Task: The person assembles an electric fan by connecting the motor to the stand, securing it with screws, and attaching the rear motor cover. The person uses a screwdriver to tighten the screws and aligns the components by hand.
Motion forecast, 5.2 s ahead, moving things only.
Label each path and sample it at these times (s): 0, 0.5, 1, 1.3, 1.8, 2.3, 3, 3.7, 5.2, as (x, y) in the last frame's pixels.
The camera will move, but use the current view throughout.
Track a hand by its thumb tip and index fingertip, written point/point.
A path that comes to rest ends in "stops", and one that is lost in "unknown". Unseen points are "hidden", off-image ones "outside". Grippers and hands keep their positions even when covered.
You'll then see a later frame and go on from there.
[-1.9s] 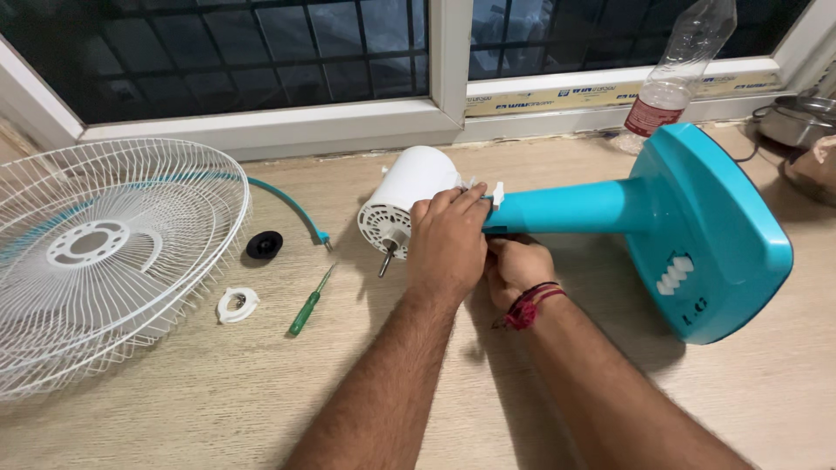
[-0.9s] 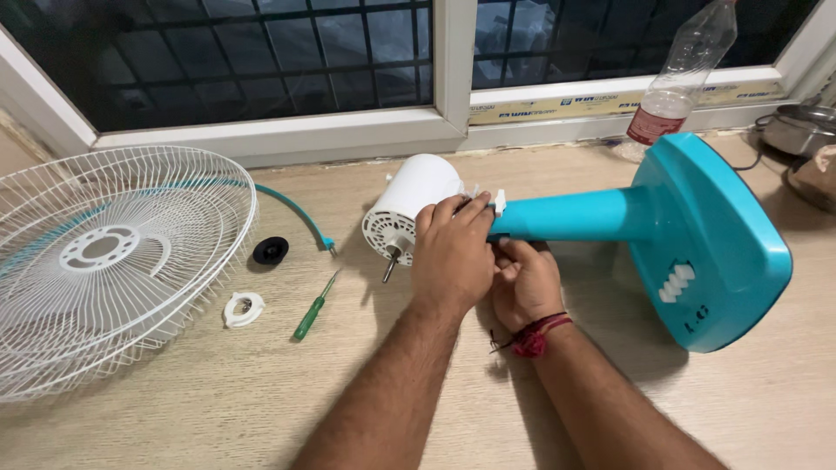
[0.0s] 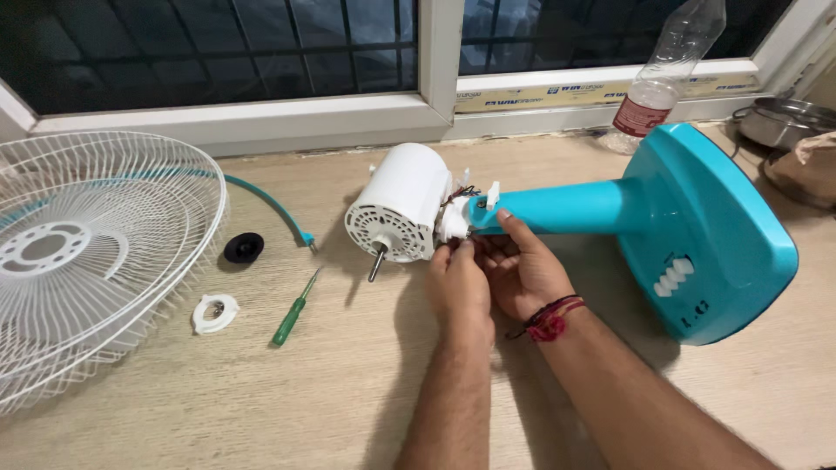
teal fan stand with white motor: (601, 206) (604, 205) (600, 202) (640, 204) (608, 190) (580, 192) (564, 197) (567, 192) (592, 182)
green screwdriver: (294, 312) (294, 312) (294, 312) (294, 312) (294, 312) (294, 312) (288, 327) (384, 173) (499, 173)
left hand: (468, 246)/(475, 243) (462, 219)/(470, 211) (454, 214)/(465, 214) (466, 214)/(473, 213) (448, 235)/(448, 225) (447, 240)/(450, 233) (444, 247)/(445, 236) (447, 248)/(450, 235) (444, 232)/(450, 237)
right hand: (503, 215)/(495, 219) (511, 212)/(499, 218) (563, 228)/(548, 238) (521, 221)/(529, 181) (492, 242)/(478, 179) (469, 217)/(490, 217) (306, 340)/(283, 336) (391, 169)/(369, 124) (492, 148)/(478, 131)

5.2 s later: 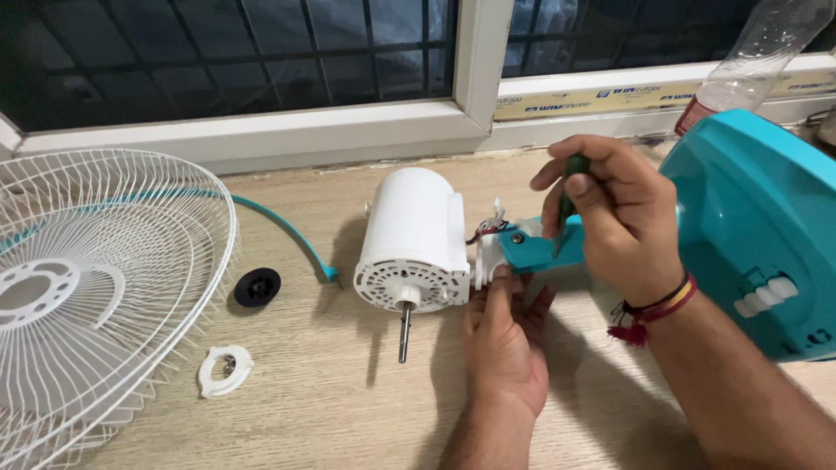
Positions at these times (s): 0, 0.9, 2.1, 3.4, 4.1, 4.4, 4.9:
teal fan stand with white motor: (690, 215) (668, 217) (643, 209) (647, 208) stops
green screwdriver: (567, 202) (537, 191) (514, 177) stops
left hand: (497, 271)/(502, 276) (495, 267)/(502, 270) (480, 260)/(490, 272) (482, 259)/(484, 261) stops
right hand: (571, 176)/(554, 156) (540, 168)/(534, 138) (519, 153)/(509, 135) (542, 147)/(528, 135) (537, 148)/(539, 129) (541, 151)/(541, 134) (544, 151)/(531, 130)

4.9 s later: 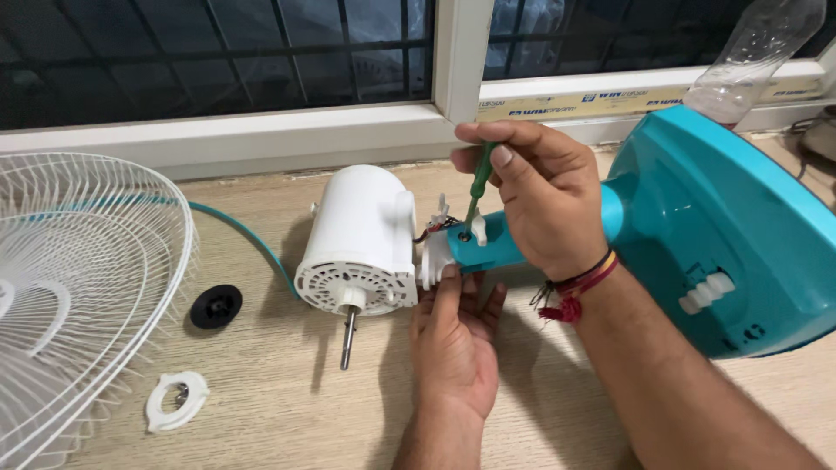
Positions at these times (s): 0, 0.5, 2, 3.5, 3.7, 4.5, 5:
teal fan stand with white motor: (614, 213) (610, 212) (616, 215) (617, 212) (616, 212) (626, 210) (634, 206)
green screwdriver: (479, 184) (468, 191) (469, 192) (462, 201) (466, 211) (462, 199) (456, 199)
right hand: (501, 159)/(486, 138) (482, 166)/(470, 145) (475, 171)/(470, 147) (468, 189)/(453, 170) (455, 193)/(450, 169) (477, 169)/(451, 163) (463, 179)/(454, 166)

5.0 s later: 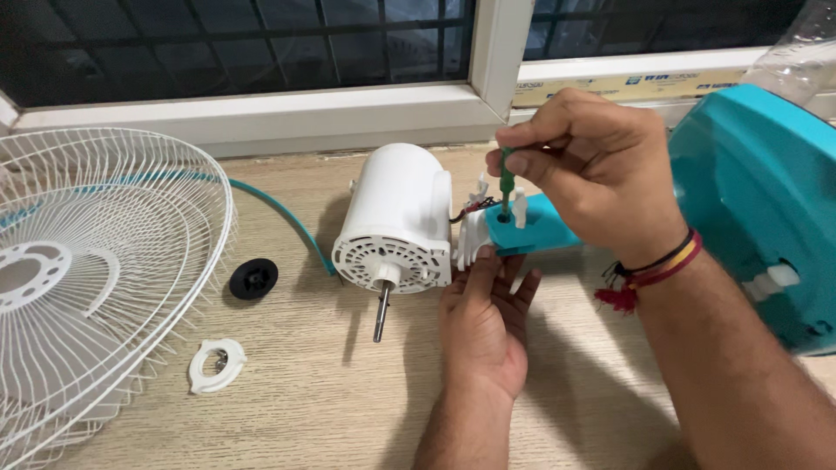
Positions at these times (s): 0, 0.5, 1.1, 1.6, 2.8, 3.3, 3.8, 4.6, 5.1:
teal fan stand with white motor: (686, 196) (616, 229) (711, 139) (698, 282) (731, 143) (695, 180) (713, 151) stops
right hand: (515, 159)/(508, 145) (535, 186)/(522, 168) (509, 214)/(524, 208) (510, 209)/(521, 201) (510, 219)/(525, 210) (489, 244)/(508, 231) (506, 215)/(521, 214) (522, 234)/(528, 223) (506, 218)/(525, 215)

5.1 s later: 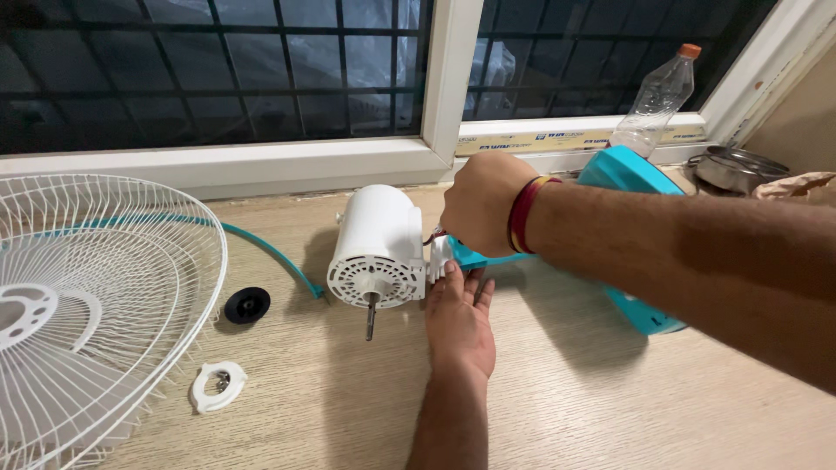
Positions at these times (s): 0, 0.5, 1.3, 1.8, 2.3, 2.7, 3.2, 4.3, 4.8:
teal fan stand with white motor: (610, 174) (607, 179) (599, 182) (613, 164) (610, 172) (608, 168) (598, 183) (626, 181) (580, 232)
left hand: (448, 265)/(458, 258) (447, 265)/(457, 258) (447, 268)/(459, 263) (450, 267)/(458, 256) (452, 267)/(463, 257) (448, 268)/(456, 262) (448, 263)/(460, 255) (447, 260)/(465, 253) (478, 278)/(478, 291)
right hand: (471, 229)/(485, 227) (463, 231)/(471, 225) (463, 232)/(473, 232) (474, 227)/(478, 223) (487, 238)/(484, 234) (470, 235)/(484, 232) (484, 240)/(488, 234) (495, 243)/(496, 232) (528, 258)/(535, 291)

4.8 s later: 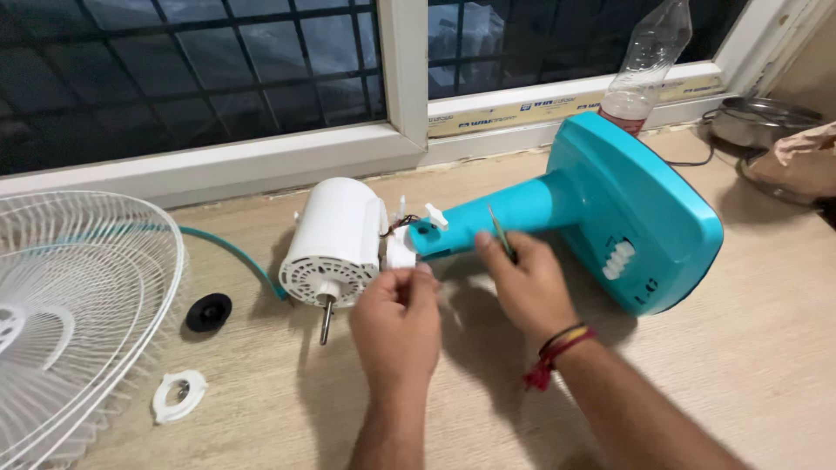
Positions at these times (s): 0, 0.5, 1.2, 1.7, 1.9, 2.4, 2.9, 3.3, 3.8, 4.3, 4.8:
teal fan stand with white motor: (533, 205) (537, 202) (517, 163) (505, 167) (508, 166) (504, 170) stops
green screwdriver: (502, 236) (516, 224) (503, 208) (497, 206) (499, 208) (500, 220) (488, 258) (459, 289) (475, 283) (481, 266) (466, 252)
left hand: (422, 263)/(425, 275) (336, 230)/(298, 205) (371, 248)/(371, 185) (434, 216)/(401, 210) (437, 218)/(393, 223) (446, 212)/(408, 254) (449, 223)/(414, 243) (447, 246)/(418, 203) (442, 221)/(424, 215) (435, 232)/(426, 203) (437, 235)/(426, 203)
right hand: (479, 237)/(490, 271) (476, 212)/(482, 238) (477, 212)/(479, 224) (476, 213)/(478, 224) (477, 212)/(479, 226) (477, 218)/(471, 234) (499, 272)/(487, 277) (466, 307)/(462, 301) (463, 286)/(479, 271) (468, 270)/(479, 251) (452, 254)/(468, 238)

